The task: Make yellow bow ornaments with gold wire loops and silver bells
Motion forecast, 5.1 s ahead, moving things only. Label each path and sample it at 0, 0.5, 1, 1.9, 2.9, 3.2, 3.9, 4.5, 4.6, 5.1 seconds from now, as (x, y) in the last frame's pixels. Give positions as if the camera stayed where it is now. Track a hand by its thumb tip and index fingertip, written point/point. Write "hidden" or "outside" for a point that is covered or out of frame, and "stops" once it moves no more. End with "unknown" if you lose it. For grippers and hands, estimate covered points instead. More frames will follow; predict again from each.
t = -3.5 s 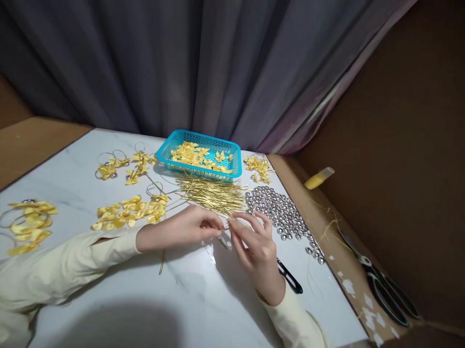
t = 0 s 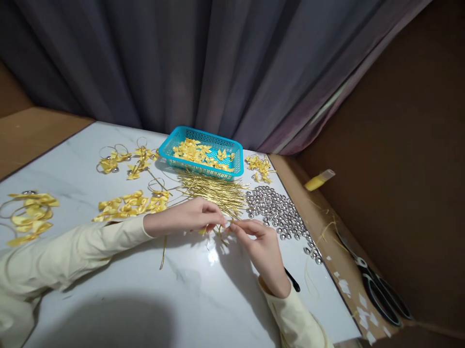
gold wire loop: (223, 233) (216, 238) (212, 247) (215, 241) stops
left hand: (228, 220)/(224, 232) (218, 229)/(222, 229) (214, 239)/(212, 243) (216, 234)/(213, 240) (209, 237)/(209, 243) (210, 229)/(216, 234) (204, 231)/(212, 238) (209, 232)/(213, 239) (209, 232)/(214, 239) (213, 234)/(215, 237)
right hand: (233, 225)/(227, 229) (223, 236)/(218, 242) (220, 242)/(217, 249) (221, 237)/(216, 238) (219, 242)/(216, 251) (218, 239)/(215, 234) (221, 237)/(218, 246) stops

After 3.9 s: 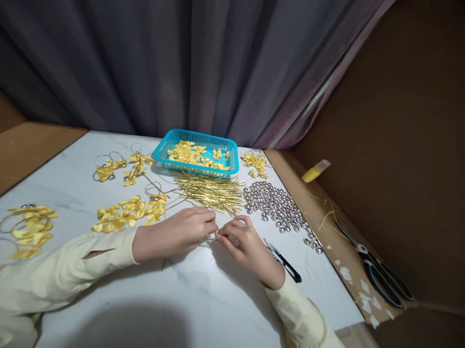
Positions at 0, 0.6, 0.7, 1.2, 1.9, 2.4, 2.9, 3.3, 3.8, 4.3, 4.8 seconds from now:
gold wire loop: (212, 239) (213, 238) (213, 239) (213, 239) (213, 238) (213, 238) (213, 238) (213, 239) (212, 239) (217, 227) (229, 208)
yellow ribbon bow: hidden hidden hidden hidden hidden hidden hidden hidden (204, 228) (211, 208) (218, 190)
left hand: (203, 230)/(212, 236) (208, 230)/(212, 237) (208, 231)/(213, 237) (212, 232)/(214, 235) (210, 229)/(210, 234) (213, 230)/(208, 236) (209, 228)/(208, 234) (213, 229)/(210, 234) (212, 214)/(195, 220) (216, 201)/(204, 210) (220, 184)/(216, 194)
right hand: (220, 235)/(218, 243) (218, 235)/(218, 243) (218, 234)/(218, 243) (219, 235)/(217, 243) (220, 233)/(217, 238) (219, 233)/(215, 238) (219, 233)/(215, 239) (219, 234)/(216, 241) (220, 234)/(215, 240) (231, 220)/(224, 224) (229, 197)/(226, 205)

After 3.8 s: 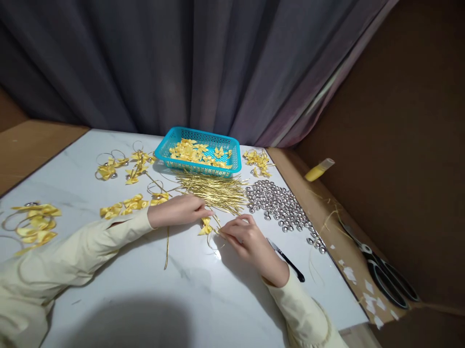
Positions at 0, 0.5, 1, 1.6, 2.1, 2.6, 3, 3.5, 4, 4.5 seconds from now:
gold wire loop: (215, 239) (221, 227) (234, 208) (237, 213) (241, 212) (237, 215) (235, 213) (239, 203) (242, 211) (256, 184)
yellow ribbon bow: (207, 227) (214, 207) (222, 190) (232, 197) (237, 200) (235, 198) (239, 196) (237, 191) (235, 191) (233, 179)
left hand: (215, 213)/(197, 219) (219, 200)/(207, 209) (225, 183)/(219, 193) (235, 188)/(216, 206) (235, 194)/(215, 207) (230, 203)/(217, 212) (231, 200)/(218, 211) (236, 194)/(223, 209) (237, 191)/(221, 208) (231, 175)/(221, 194)
right hand: (223, 233)/(218, 239) (234, 219)/(227, 223) (233, 196)/(230, 204) (240, 200)/(234, 212) (244, 199)/(238, 212) (245, 201)/(237, 212) (248, 202)/(245, 196) (237, 194)/(244, 197) (236, 195)/(242, 197) (259, 187)/(252, 176)

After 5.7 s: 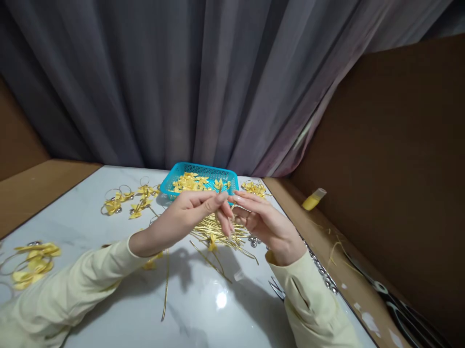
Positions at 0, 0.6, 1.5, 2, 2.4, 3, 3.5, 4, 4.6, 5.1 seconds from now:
gold wire loop: (237, 213) (229, 208) (219, 213) (220, 213) (219, 213) (226, 220) (224, 238) (220, 247) (218, 254) (217, 254)
left hand: (227, 197)/(235, 223) (229, 216)/(225, 241) (223, 222)/(220, 239) (223, 219)/(226, 233) (223, 216)/(227, 235) (228, 222)/(227, 242) (223, 235)/(226, 253) (222, 247)/(215, 264) (213, 253)/(215, 267) (217, 253)/(213, 270)
right hand: (235, 199)/(234, 193) (238, 207)/(222, 201) (227, 218)/(213, 213) (229, 219)/(216, 213) (230, 220)/(216, 211) (230, 217)/(217, 213) (224, 236)/(228, 233) (219, 251)/(222, 253) (227, 250)/(221, 260) (224, 250)/(218, 261)

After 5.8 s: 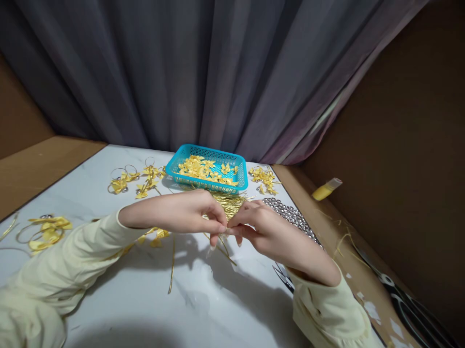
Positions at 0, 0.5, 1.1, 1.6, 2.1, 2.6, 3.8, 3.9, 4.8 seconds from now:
gold wire loop: (227, 231) (227, 229) (227, 228) (230, 204) (235, 183) (244, 192) (248, 190) (245, 189) (239, 191)
left hand: (230, 233)/(224, 244) (229, 232)/(223, 245) (226, 229)/(228, 238) (226, 212)/(230, 215) (231, 178)/(232, 175) (242, 197)/(246, 197) (242, 193)/(243, 199) (238, 188)/(238, 195) (231, 188)/(236, 195)
right hand: (233, 228)/(226, 240) (233, 225)/(232, 242) (234, 225)/(230, 238) (238, 204)/(230, 213) (241, 185)/(242, 190) (249, 183)/(249, 185) (260, 176)/(258, 188) (258, 178)/(256, 189) (246, 193)/(246, 202)

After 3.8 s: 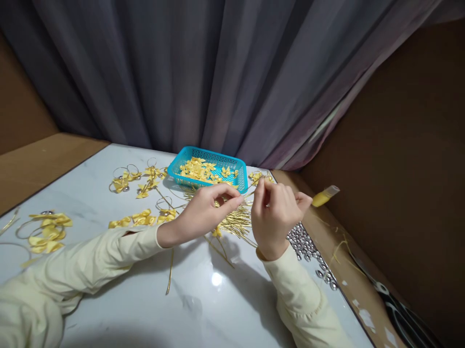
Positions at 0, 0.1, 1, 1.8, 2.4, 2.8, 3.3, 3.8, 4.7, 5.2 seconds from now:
gold wire loop: (248, 194) (246, 192) (240, 194) (239, 244) (235, 239) (230, 240) (232, 232) (236, 208) (247, 229) (244, 249)
left hand: (244, 197)/(244, 202) (240, 192)/(239, 198) (232, 192)/(236, 198) (238, 237)/(225, 250) (248, 216)/(246, 229) (242, 234)/(240, 255) (233, 229)/(234, 249) (235, 206)/(229, 221) (216, 214)/(215, 219) (223, 229)/(211, 233)
right hand: (261, 181)/(258, 193) (259, 183)/(256, 194) (247, 197)/(247, 206) (250, 245)/(246, 247) (252, 232)/(250, 235) (238, 244)/(237, 246) (233, 234)/(232, 240) (242, 211)/(238, 211) (253, 218)/(246, 228) (243, 240)/(238, 244)

